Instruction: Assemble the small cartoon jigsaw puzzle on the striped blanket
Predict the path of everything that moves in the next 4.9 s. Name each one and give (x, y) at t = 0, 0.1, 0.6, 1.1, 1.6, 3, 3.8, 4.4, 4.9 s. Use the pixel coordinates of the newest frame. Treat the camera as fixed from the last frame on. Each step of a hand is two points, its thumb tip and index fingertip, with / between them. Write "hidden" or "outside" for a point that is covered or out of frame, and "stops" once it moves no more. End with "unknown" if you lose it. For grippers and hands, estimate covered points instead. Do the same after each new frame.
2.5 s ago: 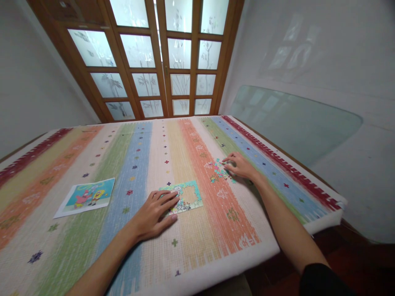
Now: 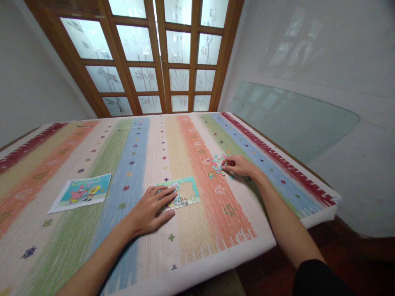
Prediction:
right hand: (222, 168)/(223, 169) (221, 169)/(223, 170) (222, 167)/(221, 168) (232, 161)/(230, 162) (229, 161)/(228, 162) (219, 169)/(219, 165) (225, 169)/(223, 169) (227, 174)/(226, 173) (215, 178)/(212, 174)

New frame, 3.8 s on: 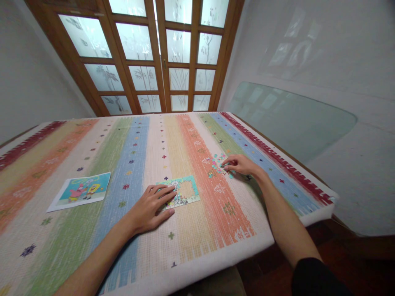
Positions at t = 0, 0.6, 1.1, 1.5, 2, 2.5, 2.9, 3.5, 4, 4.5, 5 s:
light blue and white puzzle piece: hidden hidden hidden hidden hidden hidden (224, 160) (224, 160) (206, 162) (176, 186) (176, 189)
right hand: (224, 168)/(222, 168) (227, 173)/(225, 172) (214, 177)/(211, 173) (221, 166)/(218, 167) (233, 161)/(226, 160) (224, 161)/(221, 160) (223, 162)/(223, 162) (223, 163)/(225, 162) (208, 164)/(205, 165) (181, 189)/(176, 190) (180, 191)/(175, 194)

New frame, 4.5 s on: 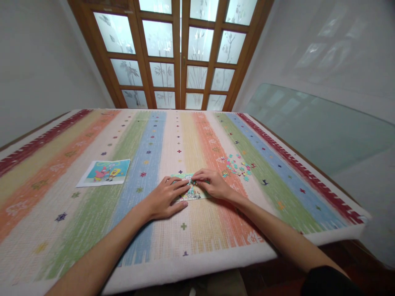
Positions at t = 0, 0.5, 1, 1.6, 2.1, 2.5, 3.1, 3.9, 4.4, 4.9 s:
left hand: (186, 204)/(193, 190) (186, 204)/(193, 189) (186, 204)/(192, 188) (186, 204)/(193, 188) (186, 203)/(193, 188) (185, 203)/(192, 189) (185, 204)/(193, 190) (182, 199)/(187, 181) (174, 199)/(176, 172) (174, 199)/(177, 173)
right hand: (195, 183)/(190, 184) (194, 185)/(189, 187) (196, 187)/(192, 189) (194, 191)/(193, 192) (198, 191)/(193, 192) (212, 174)/(209, 177) (247, 155)/(242, 157) (253, 156)/(247, 158) (252, 158)/(248, 161) (248, 159)/(243, 161)

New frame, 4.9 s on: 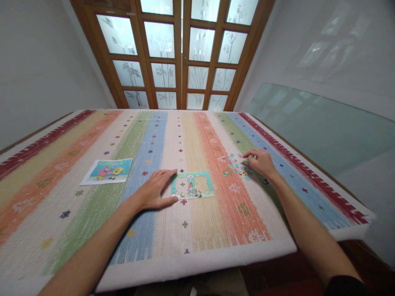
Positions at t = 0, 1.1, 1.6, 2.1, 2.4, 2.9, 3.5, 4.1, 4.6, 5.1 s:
yellow multicolored puzzle piece: hidden (239, 173) (239, 173) (239, 171) (239, 171) (240, 172) (199, 182) (197, 183) stops
left hand: (175, 198)/(178, 172) (170, 178)/(169, 180) (167, 175)/(167, 178) (172, 180)/(172, 177) (173, 182)/(174, 179) (173, 183)/(175, 179) (174, 183)/(176, 180) (175, 184)/(176, 181) (176, 185)/(175, 183) (178, 191)/(179, 180)
right hand: (249, 158)/(243, 160) (251, 162)/(247, 161) (238, 173)/(240, 172) (239, 174)/(240, 172) (238, 173)/(239, 171) (238, 174)/(240, 173) (199, 188)/(201, 184) (198, 185)/(197, 186) stops

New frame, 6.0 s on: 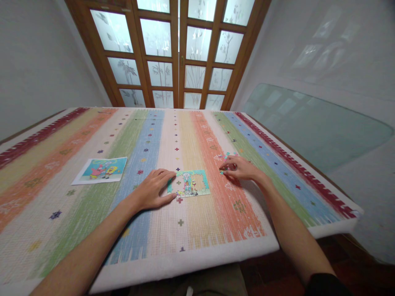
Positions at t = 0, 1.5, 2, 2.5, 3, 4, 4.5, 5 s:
yellow and turquoise puzzle piece: hidden (240, 159) (204, 173) (197, 181) stops
green patterned puzzle piece: (222, 171) (222, 171) hidden hidden hidden hidden (222, 173) (212, 176)
right hand: (224, 172)/(221, 172) (240, 160)/(241, 159) (206, 176)/(204, 176) (198, 182)/(196, 184) (198, 182)/(197, 184) (212, 166)/(209, 167) (221, 176)/(223, 173) (211, 176)/(212, 177)

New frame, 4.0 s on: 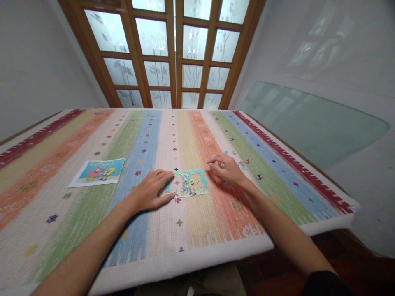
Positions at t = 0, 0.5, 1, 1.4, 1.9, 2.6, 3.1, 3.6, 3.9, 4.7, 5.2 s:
green patterned puzzle piece: hidden (221, 172) (211, 175) (201, 180) (202, 179) (200, 181) (196, 185) stops
right hand: (210, 165)/(208, 166) (220, 175)/(222, 172) (209, 175)/(210, 176) (200, 180)/(201, 181) (202, 182)/(201, 179) (200, 181)/(201, 182) (196, 184)/(196, 186) (196, 184)/(196, 186) (198, 185)/(198, 187) stops

